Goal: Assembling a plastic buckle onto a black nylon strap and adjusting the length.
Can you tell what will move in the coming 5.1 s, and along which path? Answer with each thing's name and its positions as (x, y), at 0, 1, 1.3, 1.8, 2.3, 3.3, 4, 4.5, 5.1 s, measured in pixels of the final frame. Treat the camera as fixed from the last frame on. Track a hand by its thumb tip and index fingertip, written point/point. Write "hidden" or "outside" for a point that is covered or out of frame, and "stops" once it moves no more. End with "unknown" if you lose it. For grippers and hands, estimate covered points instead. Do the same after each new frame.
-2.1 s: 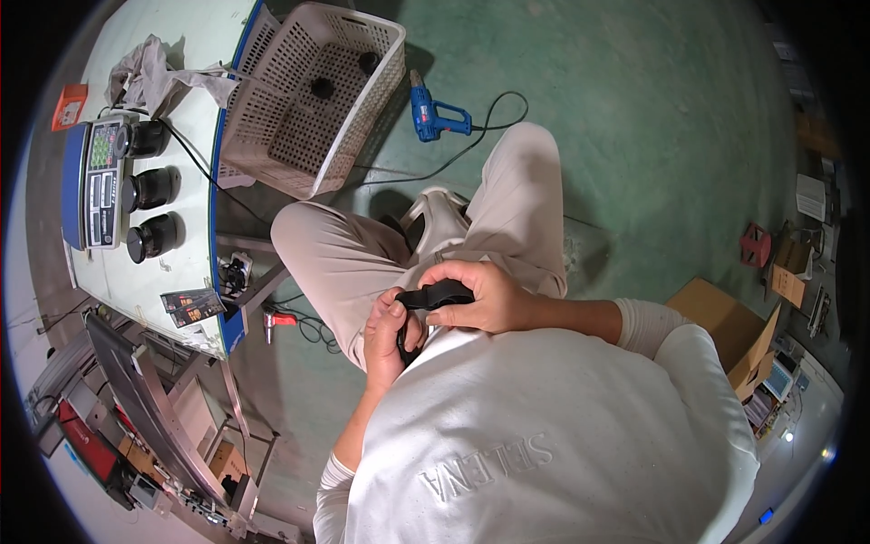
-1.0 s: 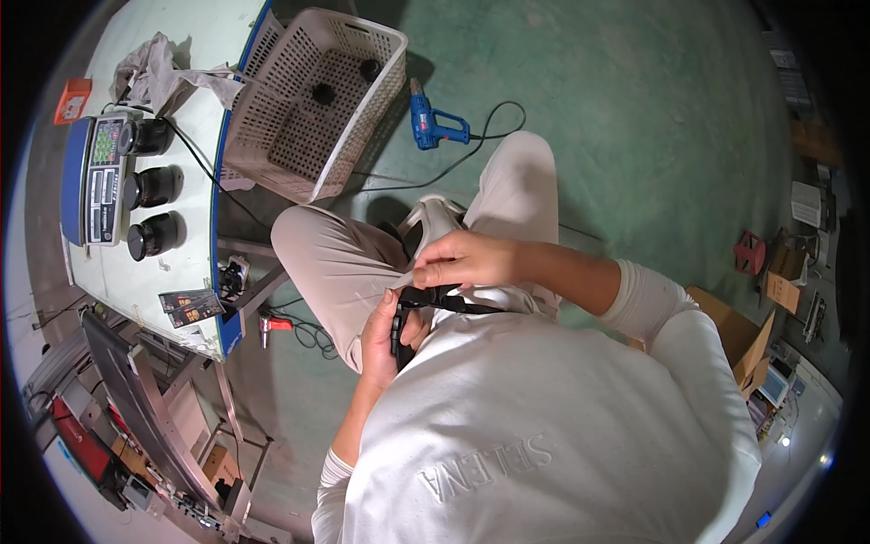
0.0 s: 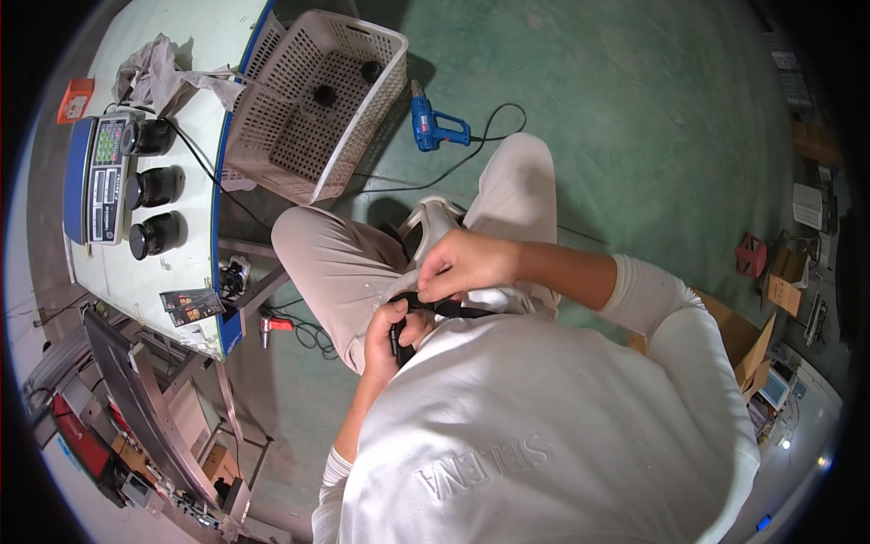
black nylon strap with buckle: (419, 302) (409, 303) (410, 300) (420, 300) (429, 306) (446, 298) (447, 290) (376, 301) (396, 296)
left hand: (399, 306)/(404, 330) (393, 295)/(393, 336) (394, 295)/(392, 333) (385, 292)/(386, 330) (373, 284)/(389, 338) (431, 286)/(440, 288) (416, 280)/(423, 299) (357, 315)/(389, 321) (378, 292)/(404, 293)
right hand: (428, 304)/(432, 298) (426, 307)/(427, 312) (423, 308)/(435, 311) (442, 315)/(446, 303) (399, 304)/(413, 309) (469, 300)/(453, 290) (472, 312)/(463, 287) (397, 318)/(378, 288) (414, 323)/(404, 288)

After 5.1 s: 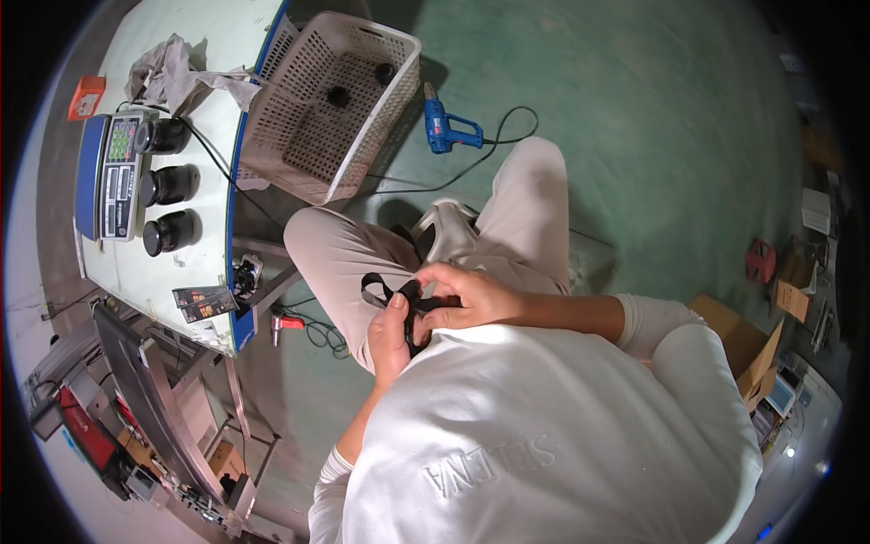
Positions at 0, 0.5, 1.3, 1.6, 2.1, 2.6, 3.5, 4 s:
black nylon strap with buckle: (411, 296) (413, 292) (423, 295) (431, 296) (459, 299) (453, 327) (457, 337) (456, 334)
clear plastic band: hidden hidden hidden hidden hidden hidden (415, 351) (389, 356)
left hand: (393, 292)/(418, 294) (393, 287)/(420, 291) (393, 286)/(417, 286) (394, 287)/(417, 288) (408, 282)/(424, 286) (404, 306)/(416, 311) (431, 357)/(428, 339) (411, 367)/(409, 355)
right hand: (428, 323)/(419, 289) (438, 295)/(446, 294) (468, 292)/(463, 292) (511, 293)/(509, 297) (560, 276)/(566, 276) (505, 309)/(497, 291) (480, 344)/(467, 328) (475, 341)/(467, 322)

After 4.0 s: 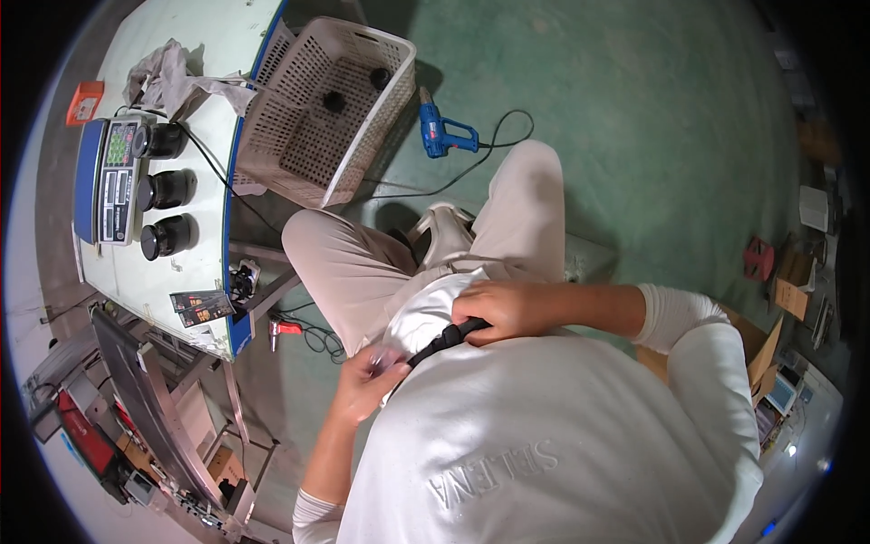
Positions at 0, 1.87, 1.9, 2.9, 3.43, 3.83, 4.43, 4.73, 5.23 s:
black nylon strap with buckle: (451, 336) (436, 333) (436, 331) (478, 330) (431, 210) (417, 244) (296, 160) (123, 63) (200, 4)
clear plastic band: (385, 359) (408, 342) (409, 340) (389, 285) (366, 217) (329, 277) (251, 218) (134, 159) (167, 113)
left hand: (407, 369)/(405, 358) (431, 352)/(426, 331) (431, 352)/(427, 331) (325, 330)/(332, 341) (378, 211)/(381, 212) (363, 295)/(362, 271) (310, 225)/(290, 203) (183, 155)/(174, 147) (232, 71)/(229, 59)
right hand: (470, 343)/(463, 324) (446, 300)/(453, 302) (451, 299)/(458, 300) (593, 370)/(594, 365) (487, 138)/(481, 150) (417, 198)/(436, 211) (292, 81)/(300, 109) unknown

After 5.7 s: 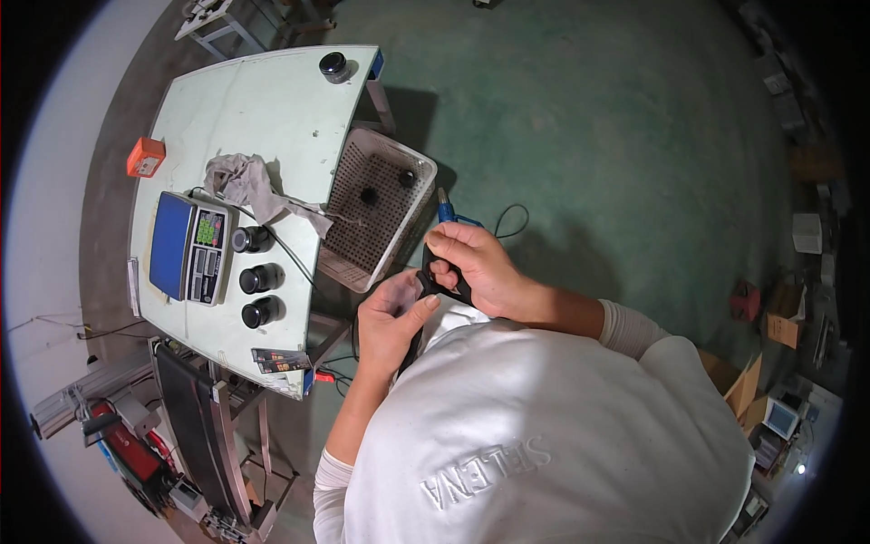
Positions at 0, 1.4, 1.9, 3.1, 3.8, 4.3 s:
black nylon strap with buckle: (430, 283) (415, 293) (418, 297) stops
clear plastic band: (402, 295) (390, 311) (395, 313) (392, 307) stops
left hand: (438, 298)/(424, 275) (419, 306)/(415, 289) (426, 306)/(420, 290) (421, 305)/(423, 295) (421, 309)/(422, 299) (416, 304)/(419, 297)
right hand: (432, 236)/(431, 249) (427, 277)/(420, 280) (433, 293)/(428, 292) (419, 287)/(413, 286) (420, 289)/(408, 291) (417, 284)/(413, 283)

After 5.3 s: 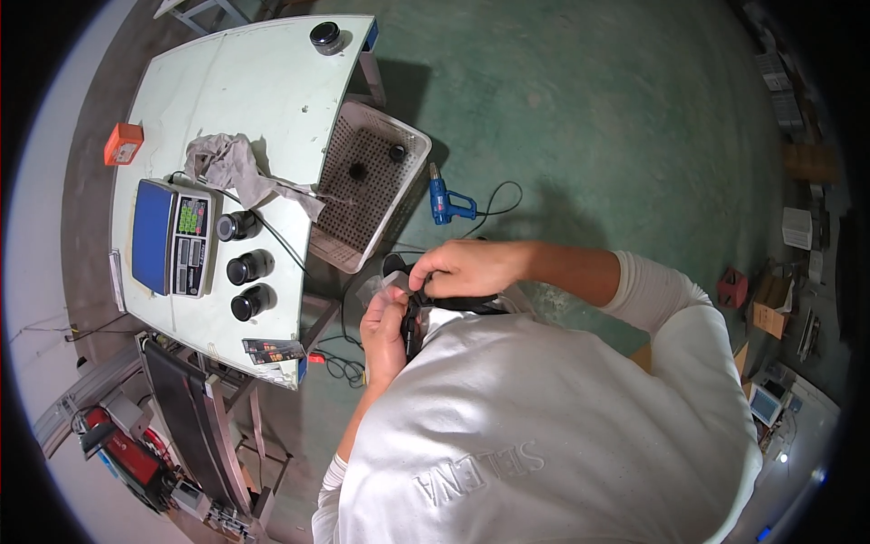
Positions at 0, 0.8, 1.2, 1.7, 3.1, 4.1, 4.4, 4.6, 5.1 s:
black nylon strap with buckle: (420, 299) (415, 306) (423, 311) (416, 298) (431, 306) stops
clear plastic band: (385, 288) (387, 287) (405, 311) (392, 300) (408, 302) (407, 294) (404, 296) (402, 295) (396, 296)
left hand: (401, 297)/(404, 293) (400, 303)/(404, 295) (434, 317)/(423, 303) (417, 314)/(407, 307) (437, 308)/(433, 293) (432, 304)/(435, 288) (427, 304)/(431, 305) stops
right hand: (434, 289)/(420, 284) (426, 307)/(421, 295) (427, 299)/(421, 291) (430, 305)/(423, 296) (417, 281)/(414, 292) (419, 274)/(415, 284) (455, 282)/(442, 282) (464, 306)/(448, 303) (467, 314)/(448, 306)

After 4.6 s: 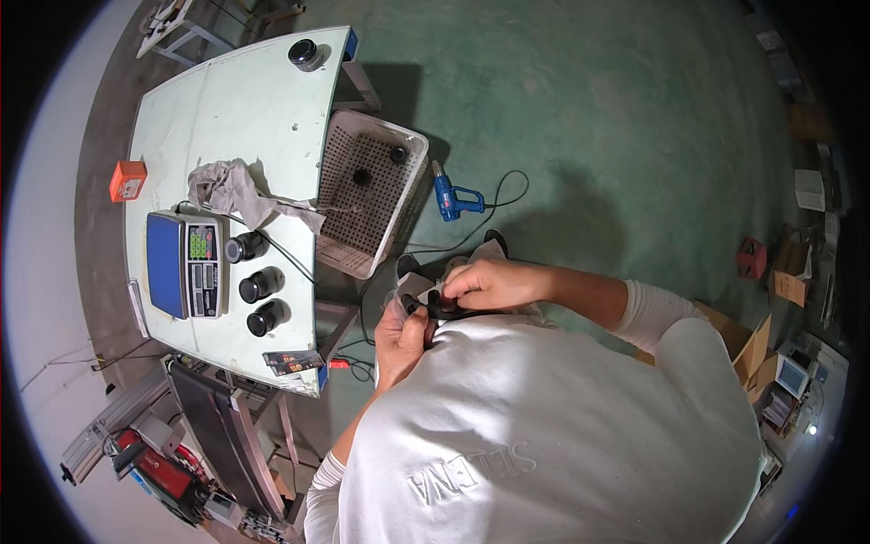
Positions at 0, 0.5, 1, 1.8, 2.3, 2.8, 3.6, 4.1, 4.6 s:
black nylon strap with buckle: (434, 305) (433, 307) (433, 311) (426, 313) (432, 313) (435, 309) (401, 317) (411, 328) (422, 334)
clear plastic band: (397, 302) (391, 303) (386, 310) (381, 308) (386, 307) (392, 310) (357, 319) (383, 323) (390, 325)
left hand: (422, 310)/(425, 311) (419, 310)/(422, 305) (413, 310)/(415, 311) (407, 313)/(410, 316) (415, 311)/(417, 314) (418, 308)/(421, 311) (384, 316)/(391, 317) (403, 326)/(414, 323) (419, 326)/(420, 326)
right hand: (461, 307)/(445, 305) (464, 315)/(445, 308) (491, 294)/(493, 296) (553, 333)/(542, 320) (525, 317)/(518, 311) (531, 311)/(532, 305) (424, 312)/(411, 283) (422, 338)/(415, 322) (426, 322)/(419, 300)

